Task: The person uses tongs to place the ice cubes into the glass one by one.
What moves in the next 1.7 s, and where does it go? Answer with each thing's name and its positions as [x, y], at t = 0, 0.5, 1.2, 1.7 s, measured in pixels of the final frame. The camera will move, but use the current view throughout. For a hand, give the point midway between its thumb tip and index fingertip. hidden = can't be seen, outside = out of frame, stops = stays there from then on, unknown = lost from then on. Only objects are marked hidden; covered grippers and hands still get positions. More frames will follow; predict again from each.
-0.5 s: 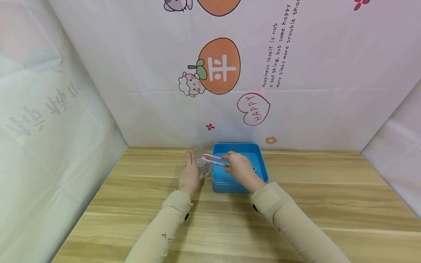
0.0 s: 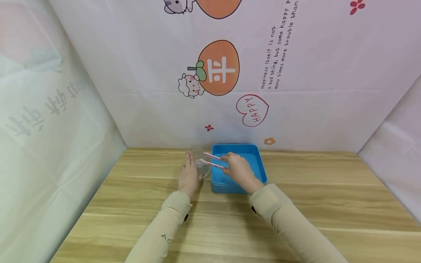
pink plastic tongs: [216, 161] [224, 153] [259, 146] [276, 159]
right hand: [225, 165] [235, 158] [269, 152] [284, 169]

